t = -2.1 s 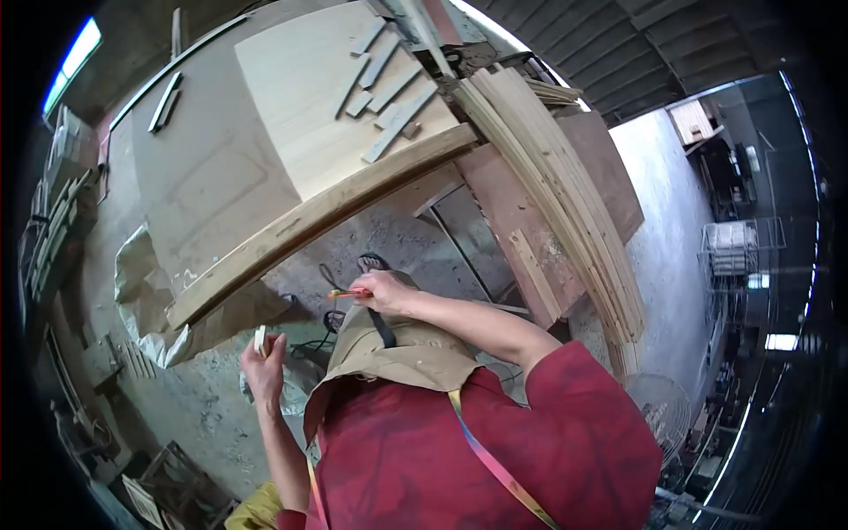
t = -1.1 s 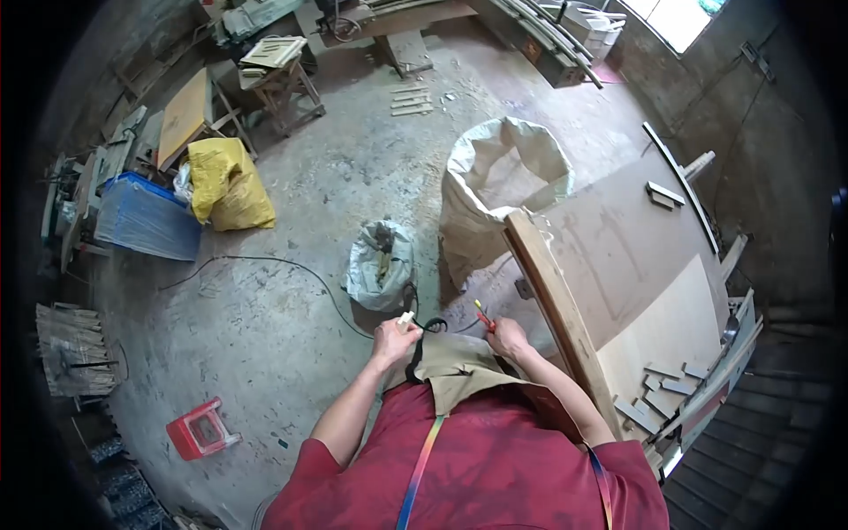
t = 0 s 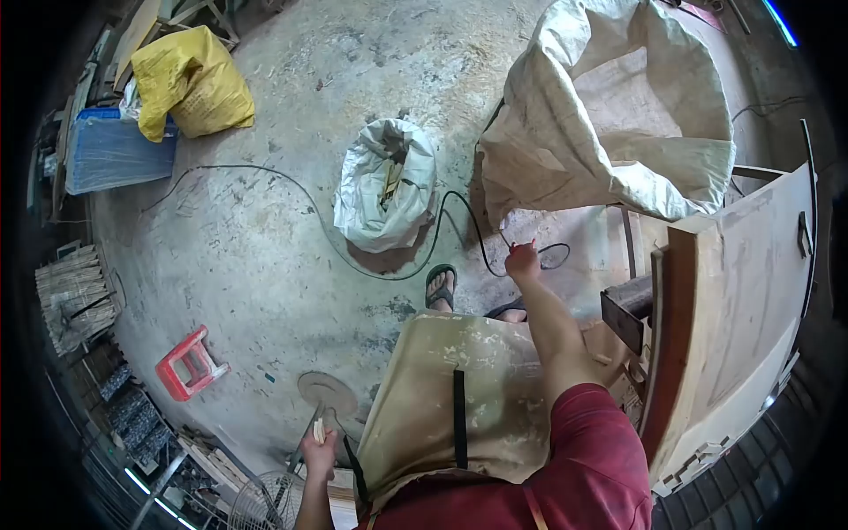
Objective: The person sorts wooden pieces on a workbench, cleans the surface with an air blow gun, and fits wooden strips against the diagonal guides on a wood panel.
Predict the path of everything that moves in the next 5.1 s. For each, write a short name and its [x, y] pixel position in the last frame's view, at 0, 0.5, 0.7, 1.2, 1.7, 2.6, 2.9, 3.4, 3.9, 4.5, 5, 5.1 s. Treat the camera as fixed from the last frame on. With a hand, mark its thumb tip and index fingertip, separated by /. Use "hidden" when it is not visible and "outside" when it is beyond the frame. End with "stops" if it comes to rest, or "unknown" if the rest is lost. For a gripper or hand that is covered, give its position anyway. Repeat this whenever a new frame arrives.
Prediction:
red air blow gun: [517, 246] [491, 219] [491, 219] hidden hidden hidden hidden hidden hidden hidden hidden hidden
short mitred wooden pieces: [319, 429] [331, 396] [459, 430] [740, 499] [725, 493] [719, 488] [706, 490] [690, 483] [686, 480] [690, 477] [698, 480] [700, 482]
left hand: [342, 434]/[339, 432] [356, 405]/[352, 400] [480, 432]/[487, 411] [755, 504]/[761, 489] [742, 489]/[737, 488] [721, 486]/[719, 479] [723, 477]/[725, 468] [679, 497]/[689, 488] [681, 496]/[691, 486] [684, 492]/[695, 484] stops
right hand: [517, 252]/[529, 251] [489, 301]/[506, 291] [521, 406]/[520, 383] [711, 519]/[716, 504] [713, 505]/[716, 495] [724, 495]/[725, 489] [707, 499]/[708, 493] [690, 490]/[692, 486] [686, 487]/[685, 483] [684, 488]/[687, 482] [687, 492]/[691, 486] [683, 503]/[686, 500]

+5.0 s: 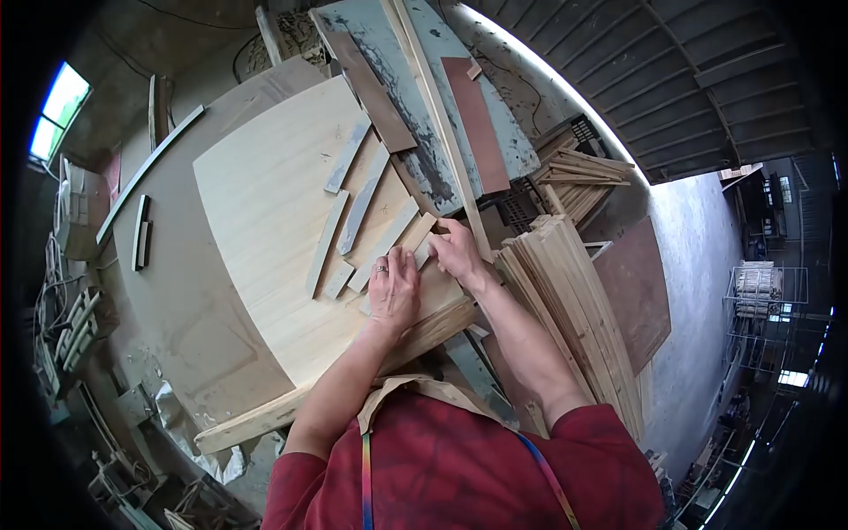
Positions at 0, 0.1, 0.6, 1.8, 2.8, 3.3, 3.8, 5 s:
short mitred wooden pieces: [415, 236] [414, 235] [406, 230] [398, 226] [230, 332] [218, 327] [196, 248] [196, 248]
pair of long wooden strips: [439, 113] [439, 113] [439, 113] [439, 113] [414, 96] [421, 95] [448, 122] [445, 118]
left hand: [420, 274]/[415, 251] [420, 274]/[414, 251] [420, 265]/[412, 243] [412, 256]/[405, 234] [234, 320]/[234, 320] [216, 316]/[213, 315] [196, 232]/[190, 234] [379, 202]/[376, 195]
right hand: [443, 237]/[445, 219] [444, 260]/[451, 242] [423, 314]/[430, 313] [435, 237]/[439, 232] [446, 205]/[449, 201] [450, 178]/[467, 167] [454, 142]/[448, 154] [427, 115]/[427, 118]

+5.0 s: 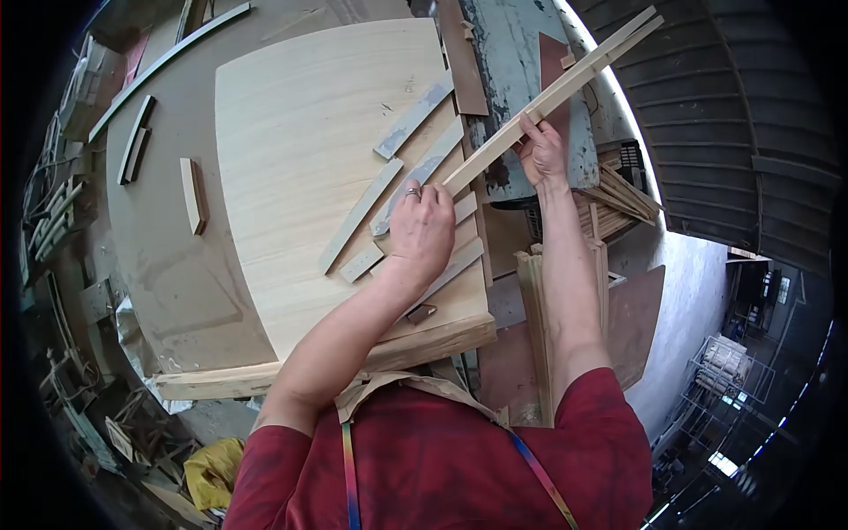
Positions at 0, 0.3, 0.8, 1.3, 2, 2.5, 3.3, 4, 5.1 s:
sliding table with wood panel and diagonal guides: [252, 192] [252, 192] [252, 192] [252, 192] [252, 192] [252, 192] [252, 192] [258, 169] [253, 170]
pair of long wooden strips: [537, 113] [511, 127] [514, 140] [526, 128] [493, 148] [489, 148] [526, 136] [559, 127] [612, 130]
left hand: [445, 210]/[443, 199] [429, 231]/[421, 211] [426, 235]/[418, 217] [431, 238]/[419, 218] [429, 238]/[416, 213] [430, 242]/[418, 211] [433, 240]/[423, 208] [438, 245]/[424, 210] [439, 231]/[424, 210]
right hand: [531, 116]/[527, 116] [508, 137]/[502, 140] [514, 155]/[515, 144] [511, 164]/[501, 156] [486, 164]/[485, 154] [505, 166]/[495, 152] [504, 168]/[501, 161] [542, 123]/[539, 123] [585, 147]/[583, 142]

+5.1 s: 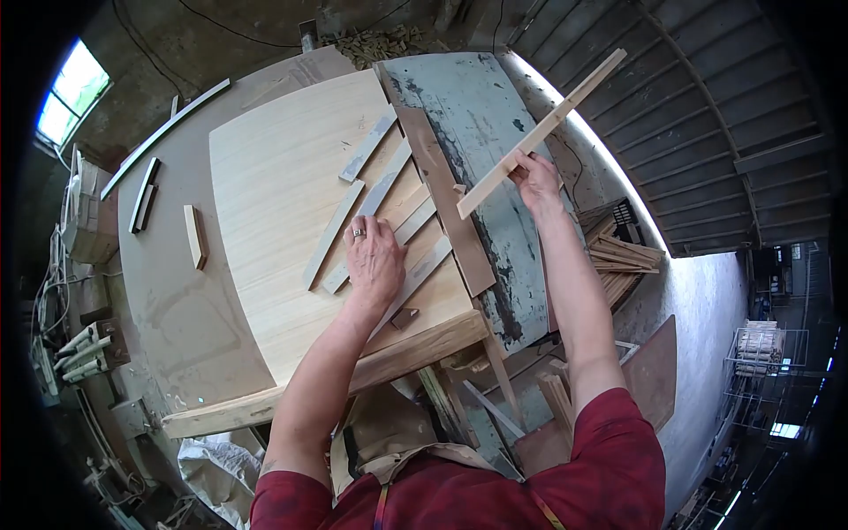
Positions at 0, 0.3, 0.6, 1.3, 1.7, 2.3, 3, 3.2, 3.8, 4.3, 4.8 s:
pair of long wooden strips: [543, 130] [564, 162] [507, 144] [494, 130] [502, 124] [471, 121] [454, 99] [447, 97] [434, 106] [435, 111] [438, 100]
short mitred wooden pieces: [408, 208] [408, 212] [410, 212] [338, 212] [217, 330] stops
left hand: [409, 249]/[390, 226] [409, 251]/[391, 228] [407, 247]/[392, 235] [336, 208]/[333, 206] [219, 318]/[214, 318] [407, 213]/[436, 244] [334, 165]/[335, 157] [348, 163]/[345, 153] [399, 196]/[388, 164] stops
right hand: [524, 151]/[523, 149] [545, 210]/[539, 201] [474, 218]/[471, 203] [477, 196]/[471, 178] [487, 192]/[479, 173] [468, 160]/[455, 140] [460, 95]/[456, 94] [450, 98]/[447, 99] [438, 116]/[435, 119] [433, 114]/[450, 118] [448, 102]/[447, 110]

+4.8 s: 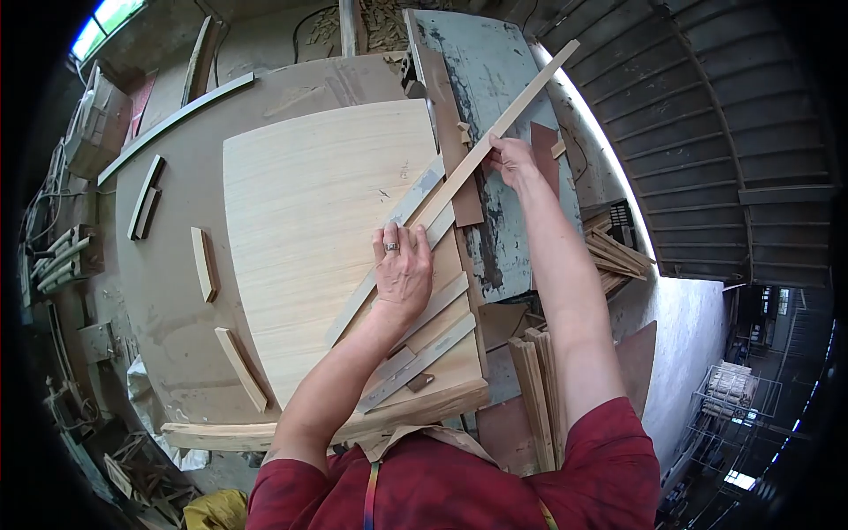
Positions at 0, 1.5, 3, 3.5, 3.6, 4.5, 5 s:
pair of long wooden strips: [490, 139] [569, 203] [511, 115] [583, 174] [585, 176] [534, 214] [497, 241]
short mitred wooden pieces: hidden [423, 202] [446, 206] [208, 249] [206, 249] [203, 264] [203, 264]
left hand: [431, 255]/[424, 225] [434, 254]/[425, 227] [440, 220]/[431, 219] [219, 253]/[208, 250] [215, 250]/[206, 246] [435, 296]/[428, 287] [443, 329]/[443, 298]
right hand: [496, 133]/[492, 140] [528, 265]/[519, 252] [494, 210]/[482, 191] [526, 275]/[518, 244] [524, 275]/[517, 245] [518, 226]/[513, 224] [483, 254]/[485, 261]

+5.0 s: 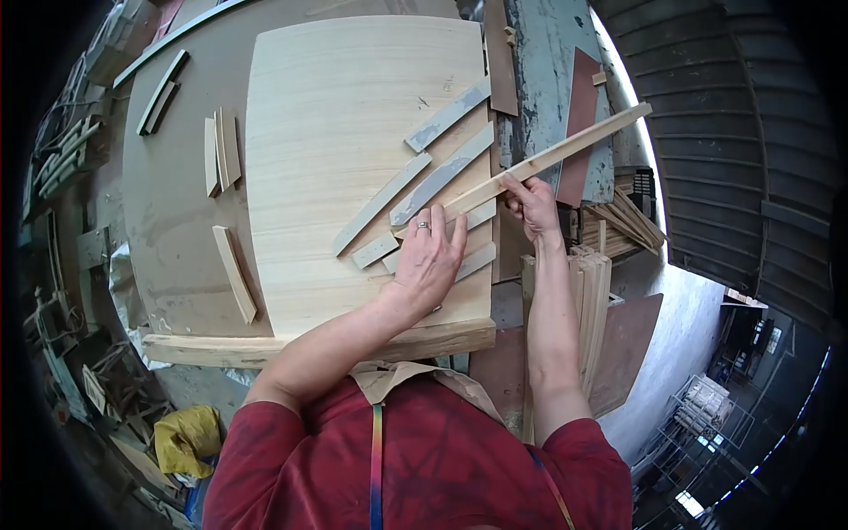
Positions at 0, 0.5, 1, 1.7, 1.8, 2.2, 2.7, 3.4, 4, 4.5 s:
sliding table with wood panel and diagonal guides: [281, 166] [281, 166] [295, 143] [286, 151] [288, 149] [275, 147] [276, 151] [287, 135] [280, 166] [280, 166]
pair of long wooden strips: [533, 166] [546, 161] [564, 153] [553, 156] [554, 156] [535, 156] [606, 229] [543, 158] [594, 179] [571, 186]
short mitred wooden pieces: hidden hidden hidden hidden hidden hidden [465, 231] [489, 201] [205, 279] [218, 299]
left hand: [457, 246]/[464, 212] [449, 238]/[464, 207] [449, 240]/[463, 210] [449, 241]/[465, 212] [449, 239]/[466, 211] [448, 231]/[459, 203] [449, 229]/[458, 202] [461, 210]/[465, 185] [206, 258]/[203, 251] [331, 241]/[353, 240]
right hand: [513, 177]/[513, 186] [539, 176]/[547, 171] [545, 170]/[543, 157] [577, 138]/[573, 137] [578, 136]/[574, 134] [575, 127]/[574, 124] [597, 244]/[596, 229] [519, 218]/[517, 193] [560, 230]/[561, 199] [566, 216]/[564, 187]

